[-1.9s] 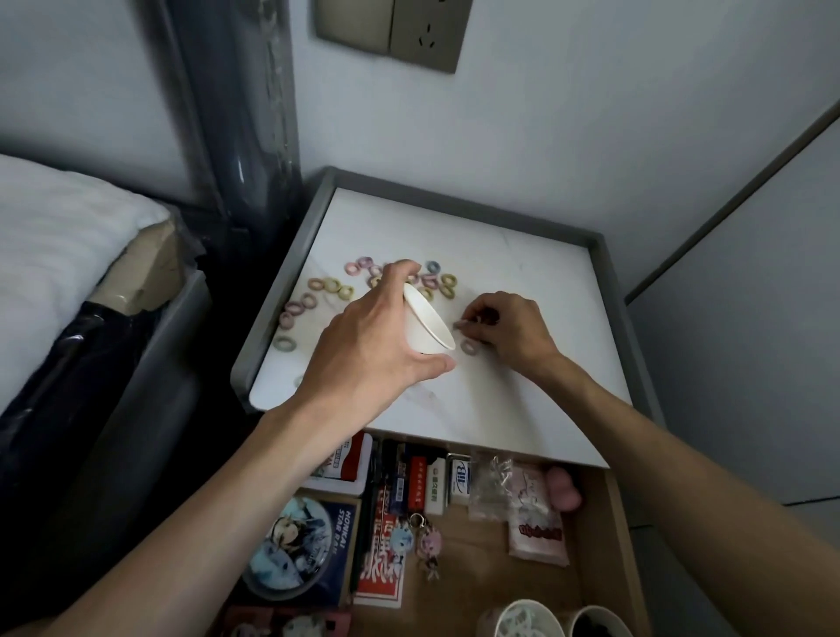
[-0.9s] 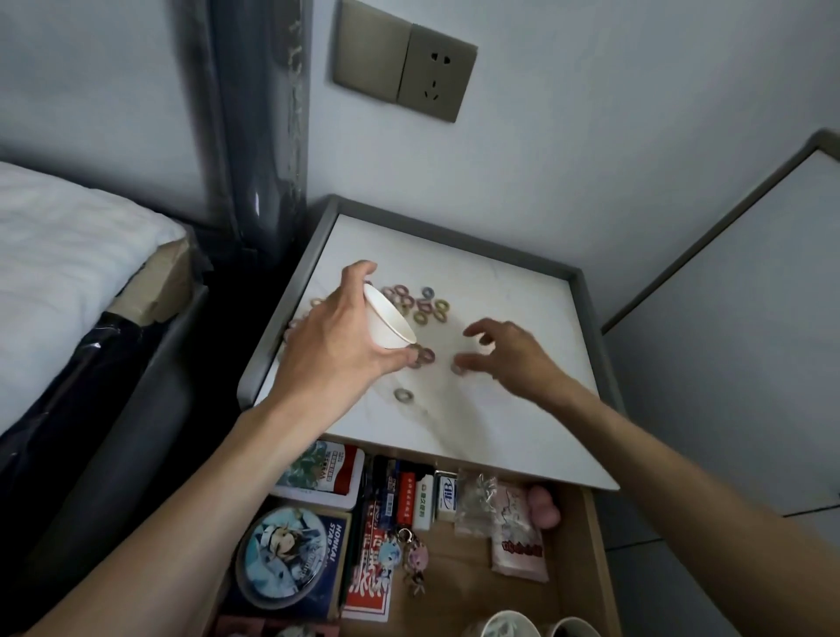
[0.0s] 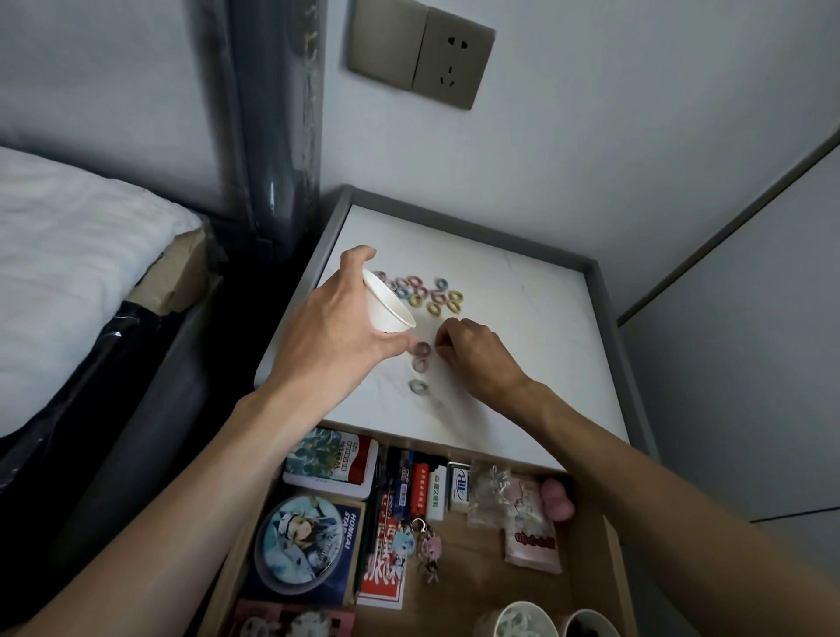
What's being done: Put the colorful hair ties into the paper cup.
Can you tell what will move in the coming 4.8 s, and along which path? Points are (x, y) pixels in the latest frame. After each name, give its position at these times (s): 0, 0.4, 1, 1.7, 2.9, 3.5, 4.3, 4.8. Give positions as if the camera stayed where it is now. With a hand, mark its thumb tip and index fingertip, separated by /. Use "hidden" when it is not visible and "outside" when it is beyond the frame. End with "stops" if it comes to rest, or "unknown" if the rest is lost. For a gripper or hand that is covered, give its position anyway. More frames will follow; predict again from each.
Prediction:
white paper cup: (387, 305) (382, 301) (397, 309) (395, 298) (377, 293) (378, 292) (373, 294) (368, 291)
yellow hair ties: (454, 301) (454, 301) (454, 301) (454, 301) (454, 301) (454, 301) (454, 301) (408, 306)
left hand: (418, 338)/(372, 246) (415, 334)/(369, 245) (433, 342)/(386, 248) (426, 329)/(382, 241) (409, 325)/(363, 235) (411, 322)/(364, 235) (406, 323)/(358, 233) (402, 321)/(352, 232)
right hand: (446, 344)/(442, 344) (431, 349)/(431, 346) (411, 306)/(393, 300) (439, 295)/(440, 291) (429, 285)/(443, 270) (420, 290)/(422, 293) (437, 310)/(449, 305) (421, 311)/(422, 313)

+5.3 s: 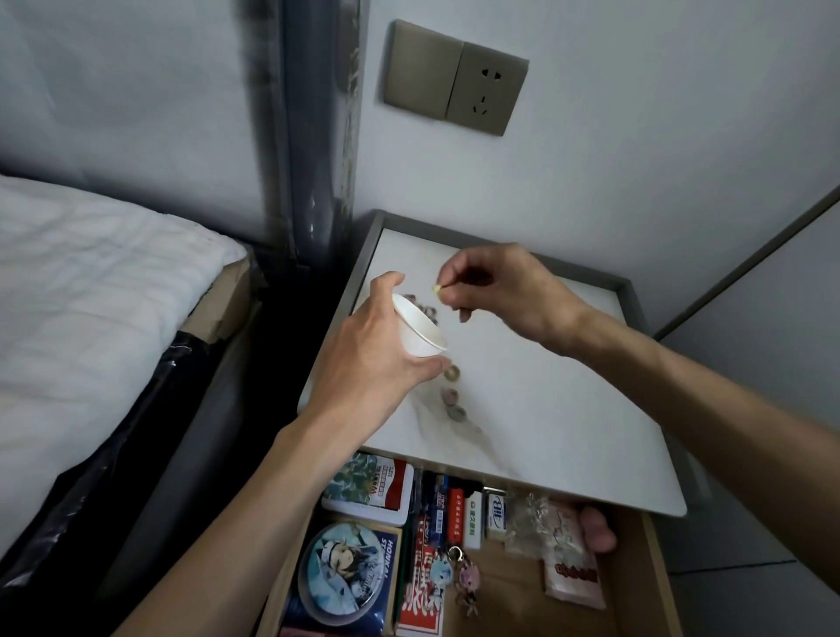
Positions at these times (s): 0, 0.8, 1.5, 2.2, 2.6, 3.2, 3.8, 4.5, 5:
white paper cup: (419, 328) (400, 316) (409, 327) (380, 309) (390, 315) (345, 298) (347, 305) (350, 308) (326, 302)
bunch of yellow, pink and gray hair ties: (451, 397) (453, 379) hidden hidden hidden hidden hidden hidden hidden
bunch of multicolored hair ties: (428, 313) (428, 313) (431, 316) (433, 318) (426, 264) hidden hidden hidden hidden
left hand: (453, 359)/(404, 269) (434, 346)/(381, 260) (446, 351)/(383, 257) (416, 338)/(357, 254) (426, 340)/(371, 255) (388, 325)/(320, 244) (387, 326)/(324, 245) (390, 332)/(329, 252) (370, 328)/(302, 250)
right hand: (442, 299)/(443, 298) (448, 395)/(444, 386) (402, 305)/(398, 300) (430, 329)/(431, 322) (420, 279)/(423, 277) (402, 301)/(423, 286) (411, 327)/(418, 318) (379, 275)/(362, 274) (387, 335)/(389, 303)

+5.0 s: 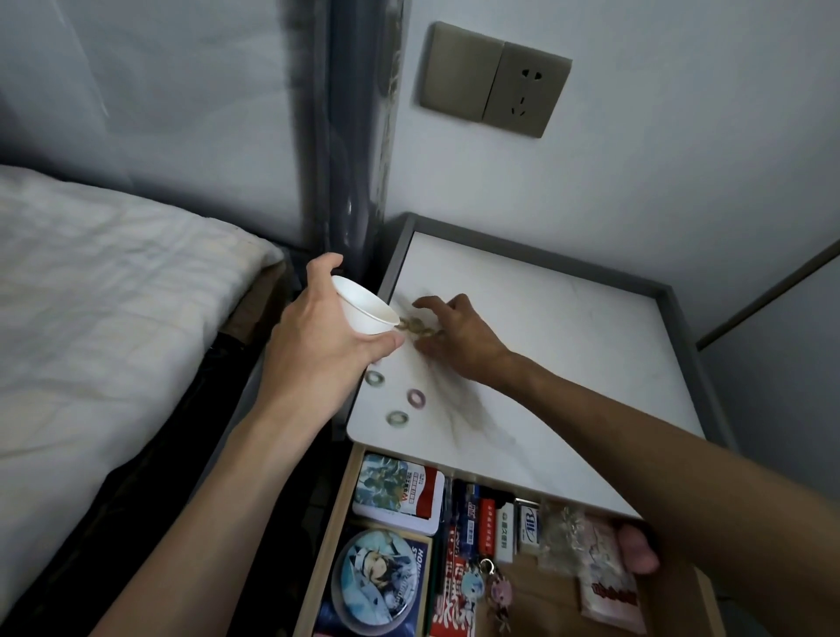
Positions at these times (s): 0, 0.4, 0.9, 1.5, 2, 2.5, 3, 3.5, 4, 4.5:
white paper cup: (365, 307) (355, 307) (363, 316) (331, 301) (345, 308) (356, 310) (324, 293) (340, 298) stops
yellow and gray hair ties: (417, 327) (436, 325) (400, 280) hidden hidden hidden hidden hidden hidden hidden
pale green hair tie: (374, 378) (374, 378) (374, 378) (374, 378) (374, 378) (374, 378) (372, 376) (406, 283) hidden hidden
left hand: (409, 334)/(342, 255) (400, 332)/(333, 253) (404, 345)/(344, 258) (372, 329)/(306, 245) (384, 339)/(323, 251) (394, 345)/(335, 253) (366, 322)/(301, 240) (379, 332)/(318, 244) (385, 334)/(325, 244) (384, 332)/(325, 247)
right hand: (419, 340)/(421, 308) (430, 329)/(435, 326) (401, 294)/(390, 284) (384, 337)/(397, 314) (431, 334)/(423, 337) (355, 291)/(339, 281) (374, 383)/(378, 358) (402, 283)/(407, 284) (396, 285)/(391, 273) (412, 410)/(407, 406)

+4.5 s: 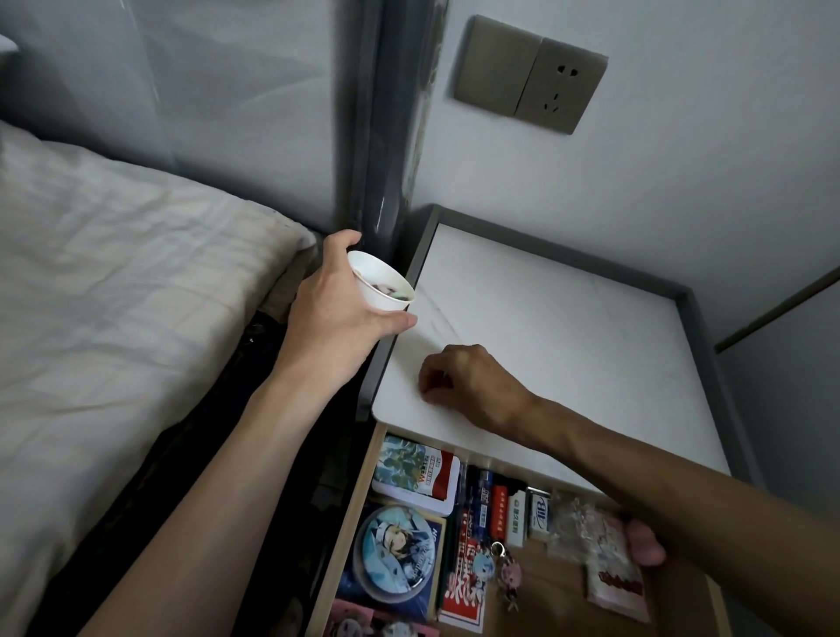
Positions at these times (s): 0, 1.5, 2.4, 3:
white paper cup: (379, 284) (629, 533) outside (581, 556)
wooden nightstand drawer: (509, 570) (509, 570) (509, 570) (519, 506)
left hand: (417, 317)/(364, 233) (623, 489)/(591, 461) (536, 631)/(528, 620) (548, 510)/(536, 506)
right hand: (436, 395)/(430, 390) (647, 495)/(654, 516) outside (621, 592)/(641, 556)

